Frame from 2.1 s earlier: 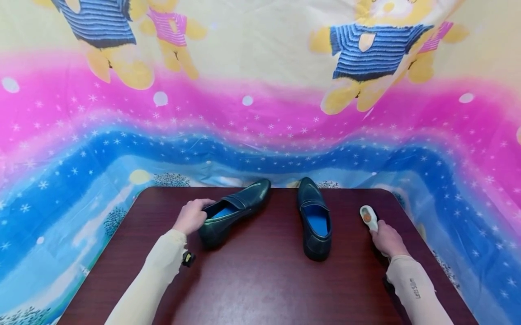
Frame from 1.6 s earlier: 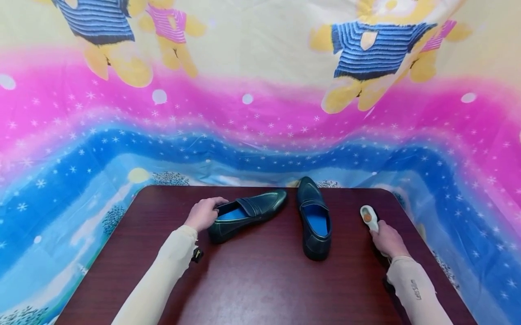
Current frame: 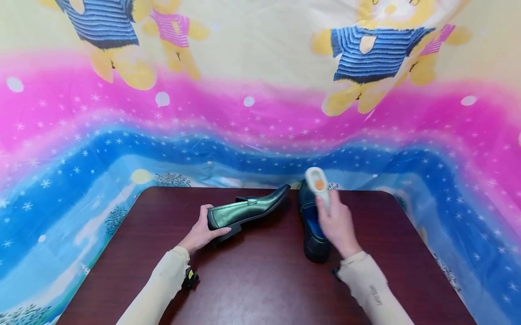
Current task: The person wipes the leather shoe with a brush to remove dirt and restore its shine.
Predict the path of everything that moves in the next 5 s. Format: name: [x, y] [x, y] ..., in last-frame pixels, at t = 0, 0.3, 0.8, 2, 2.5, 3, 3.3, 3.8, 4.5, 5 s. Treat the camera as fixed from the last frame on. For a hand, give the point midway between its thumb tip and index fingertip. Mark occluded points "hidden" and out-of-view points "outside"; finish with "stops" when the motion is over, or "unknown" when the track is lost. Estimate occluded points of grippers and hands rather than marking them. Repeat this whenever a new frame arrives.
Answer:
white and orange shoe brush: [319, 185] [248, 206] [215, 216] [225, 217] [238, 209] [241, 215] [255, 211] [239, 214] [270, 196] [250, 206]
right hand: [322, 198] [257, 217] [225, 226] [236, 225] [246, 221] [251, 225] [264, 222] [250, 225] [274, 210] [257, 219]

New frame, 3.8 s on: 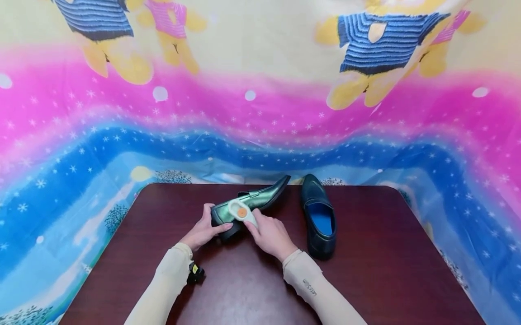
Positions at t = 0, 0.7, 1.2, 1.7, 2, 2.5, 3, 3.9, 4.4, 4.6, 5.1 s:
dark green leather loafer: [248, 206] [249, 208] [246, 210] [246, 210] [246, 210] [246, 209] [249, 209] [241, 218] stops
white and orange shoe brush: [242, 212] [273, 194] [253, 204] [262, 200] [272, 195] [258, 212] [277, 199] [278, 199] [256, 211] [260, 208] [281, 199]
right hand: [253, 223] [277, 207] [260, 217] [270, 213] [277, 209] [269, 222] [283, 213] [282, 213] [267, 218] [269, 218] [288, 210]

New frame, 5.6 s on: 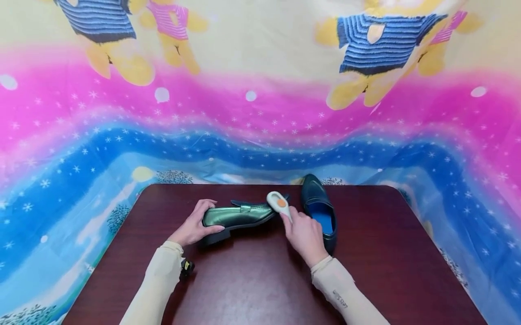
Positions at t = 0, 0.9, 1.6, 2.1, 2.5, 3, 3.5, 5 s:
white and orange shoe brush: [280, 204] [280, 199] [266, 209] [295, 193] [279, 196] [279, 199] [276, 197] [283, 204]
right hand: [287, 215] [289, 206] [277, 216] [302, 197] [288, 205] [285, 206] [284, 207] [289, 215]

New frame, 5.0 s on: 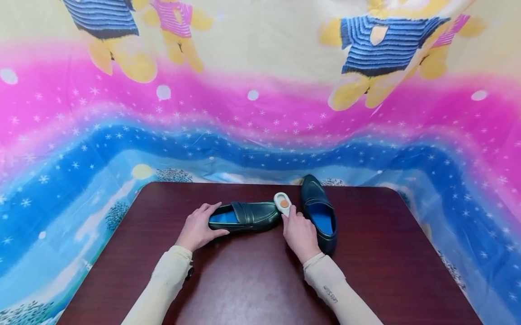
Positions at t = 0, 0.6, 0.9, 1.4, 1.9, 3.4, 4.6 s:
white and orange shoe brush: [283, 204] [263, 211] [286, 203] [256, 206] [279, 202] [282, 198] [283, 195]
right hand: [289, 215] [270, 217] [290, 212] [266, 216] [286, 208] [288, 205] [287, 199]

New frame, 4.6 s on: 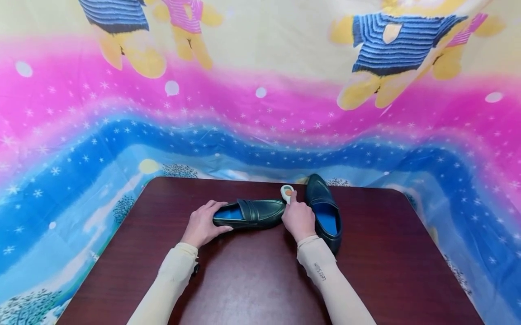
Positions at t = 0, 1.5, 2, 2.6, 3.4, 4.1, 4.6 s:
dark green leather loafer: [250, 214] [252, 195] [248, 206] [251, 204] [255, 207] stops
white and orange shoe brush: [288, 194] [291, 183] [277, 191] [279, 191] [270, 192] [241, 201] [267, 192]
left hand: [232, 216] [219, 197] [221, 217] [219, 206] [225, 200] stops
right hand: [292, 198] [296, 188] [284, 195] [285, 196] [273, 197] [250, 206] [270, 198]

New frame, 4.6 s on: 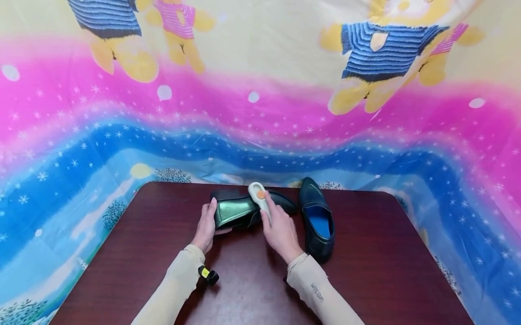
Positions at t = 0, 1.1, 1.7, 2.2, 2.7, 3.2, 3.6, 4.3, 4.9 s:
white and orange shoe brush: [260, 196] [259, 196] [244, 208] [255, 197] [261, 194] [253, 198] [256, 199] [248, 209] [272, 199]
right hand: [263, 201] [263, 203] [251, 214] [260, 204] [265, 199] [261, 203] [263, 204] [259, 213] [278, 204]

